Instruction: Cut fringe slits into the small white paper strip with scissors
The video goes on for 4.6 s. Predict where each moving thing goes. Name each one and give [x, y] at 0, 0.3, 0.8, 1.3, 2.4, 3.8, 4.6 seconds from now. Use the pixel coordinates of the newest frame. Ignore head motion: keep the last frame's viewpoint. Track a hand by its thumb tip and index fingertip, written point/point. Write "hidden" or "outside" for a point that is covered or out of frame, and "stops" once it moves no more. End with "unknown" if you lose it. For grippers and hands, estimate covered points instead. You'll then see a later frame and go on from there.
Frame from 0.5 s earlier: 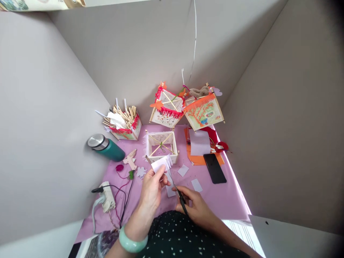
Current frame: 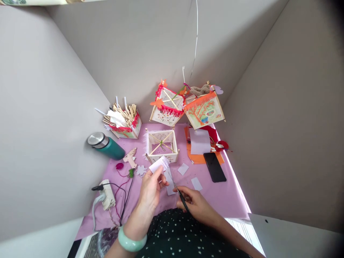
right hand: [177, 203]/[172, 193] [176, 207]/[169, 193] [172, 201]/[169, 187] [172, 198]/[170, 185] stops

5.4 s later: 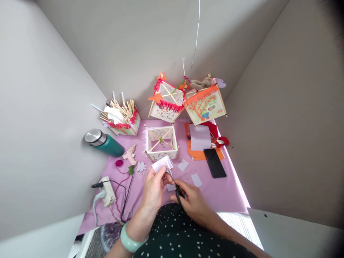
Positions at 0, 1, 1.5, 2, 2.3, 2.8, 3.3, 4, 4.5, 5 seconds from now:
right hand: [172, 195]/[169, 182] [173, 193]/[171, 187] [172, 193]/[171, 187] [172, 193]/[171, 187] [171, 197]/[170, 186] [171, 199]/[170, 190] [171, 198]/[168, 184] [171, 194]/[170, 187] stops

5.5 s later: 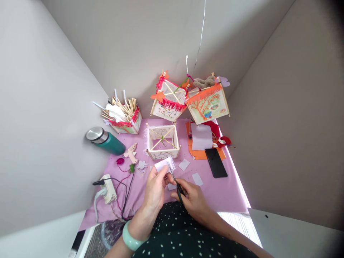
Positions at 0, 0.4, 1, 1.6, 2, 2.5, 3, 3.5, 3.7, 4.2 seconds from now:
right hand: [173, 191]/[172, 186] [172, 195]/[171, 186] [172, 197]/[171, 187] [172, 193]/[170, 185] [172, 193]/[171, 185] [172, 192]/[171, 186] [172, 192]/[172, 187] [172, 192]/[172, 187] [172, 192]/[172, 187] [172, 198]/[170, 188]

